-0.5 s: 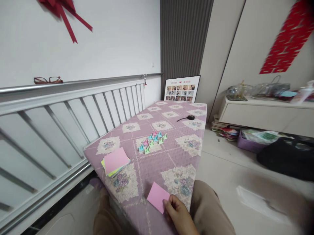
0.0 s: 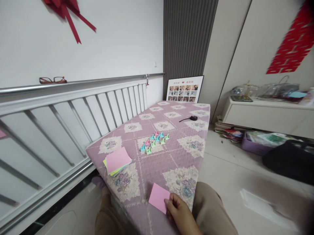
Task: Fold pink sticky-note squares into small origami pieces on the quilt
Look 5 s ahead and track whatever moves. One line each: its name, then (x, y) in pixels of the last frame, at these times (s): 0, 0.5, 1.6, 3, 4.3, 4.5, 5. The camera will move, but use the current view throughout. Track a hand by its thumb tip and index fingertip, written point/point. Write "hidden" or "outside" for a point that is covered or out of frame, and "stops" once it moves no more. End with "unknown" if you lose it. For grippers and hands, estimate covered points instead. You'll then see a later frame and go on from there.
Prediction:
pink paper square: (159, 198) (157, 194) (158, 184) (162, 189) (155, 189) stops
right hand: (165, 198)/(170, 207) (163, 194)/(168, 201) (165, 186)/(165, 189) (167, 200)/(164, 191) (159, 199)/(158, 201) (157, 198)/(159, 200) (156, 193)/(158, 195)

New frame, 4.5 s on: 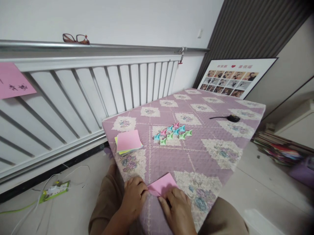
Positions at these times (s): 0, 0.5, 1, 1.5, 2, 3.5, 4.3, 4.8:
pink paper square: (163, 186) (162, 185) (162, 185) (162, 184) (162, 184) (164, 187) (168, 187) (170, 188)
left hand: (146, 190)/(148, 193) (147, 186)/(146, 190) (148, 185)/(146, 187) (148, 184)/(146, 187) (148, 184)/(146, 186) (143, 196)/(148, 190) (159, 196)/(162, 194) (161, 201)/(166, 190)
right hand: (163, 196)/(165, 199) (163, 191)/(164, 193) (163, 189)/(164, 194) (163, 189)/(164, 194) (163, 189)/(165, 195) (165, 205)/(160, 198) (176, 197)/(174, 189) (178, 188)/(175, 179)

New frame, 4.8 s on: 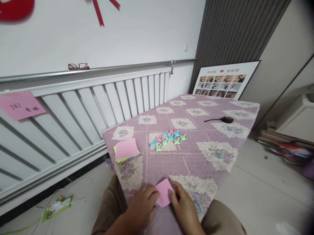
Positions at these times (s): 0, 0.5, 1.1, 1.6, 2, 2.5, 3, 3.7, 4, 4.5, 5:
pink paper square: (164, 192) (166, 190) (164, 200) (164, 186) (165, 181) (164, 186) (163, 184) stops
left hand: (156, 206)/(161, 194) (153, 189)/(156, 190) (165, 184)/(164, 186) (158, 173)/(160, 165) (158, 191)/(163, 186) (156, 194)/(163, 191) (151, 191)/(156, 189) (151, 185)/(151, 185) (151, 184)/(150, 185) stops
right hand: (171, 191)/(169, 182) (175, 191)/(174, 185) (170, 194)/(170, 200) (171, 185)/(172, 188) (169, 185)/(167, 184) (169, 190)/(166, 191) (166, 197)/(164, 194) (165, 189)/(166, 191) (166, 188)/(166, 189) stops

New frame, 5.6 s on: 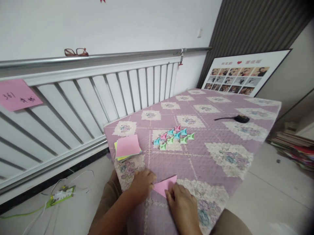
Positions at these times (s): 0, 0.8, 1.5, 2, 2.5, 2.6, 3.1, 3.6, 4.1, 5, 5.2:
left hand: (154, 184)/(155, 181) (160, 197)/(165, 191) (148, 196)/(154, 189) (150, 192)/(152, 187) (159, 207)/(167, 188) (160, 208)/(167, 189) (158, 207)/(167, 192) (157, 194)/(150, 173) (166, 189)/(165, 191) (164, 189)/(163, 194) (170, 189)/(166, 192)
right hand: (169, 190)/(171, 192) (168, 203)/(163, 194) (181, 213)/(169, 200) (182, 212)/(167, 200) (179, 200)/(174, 191) (181, 187)/(184, 177) (176, 183)/(177, 183) (172, 188)/(170, 184) (172, 187)/(172, 184) (167, 186)/(173, 195) (173, 186)/(172, 192)

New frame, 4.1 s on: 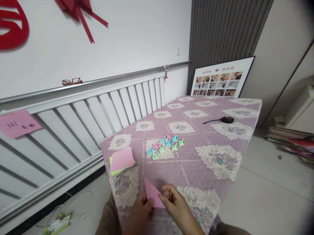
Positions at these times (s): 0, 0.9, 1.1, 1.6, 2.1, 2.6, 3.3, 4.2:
pink paper square: (154, 195) (156, 195) (158, 198) (160, 200) (160, 200) (162, 199) (163, 199) (159, 188)
left hand: (157, 198)/(157, 201) (156, 199)/(155, 205) (159, 198)/(157, 201) (159, 197)/(161, 197) (157, 198)/(159, 198) (159, 197)/(160, 198) (157, 197)/(156, 201) (160, 193)/(161, 190)
right hand: (160, 194)/(161, 193) (156, 195)/(163, 204) (159, 193)/(160, 200) (164, 197)/(162, 196) (163, 199)/(162, 198) (161, 193)/(162, 195) (163, 197)/(164, 202) (167, 192)/(165, 198)

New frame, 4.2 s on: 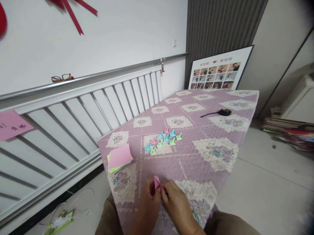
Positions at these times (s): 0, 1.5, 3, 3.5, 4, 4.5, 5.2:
pink paper square: (157, 183) (162, 183) (162, 185) (162, 187) stops
left hand: (158, 188)/(159, 185) (158, 183)/(161, 179) (156, 181)/(160, 177) (156, 182)/(162, 173) stops
right hand: (164, 187)/(163, 193) (167, 182)/(164, 181) (165, 178)/(162, 176) (165, 180)/(162, 178) stops

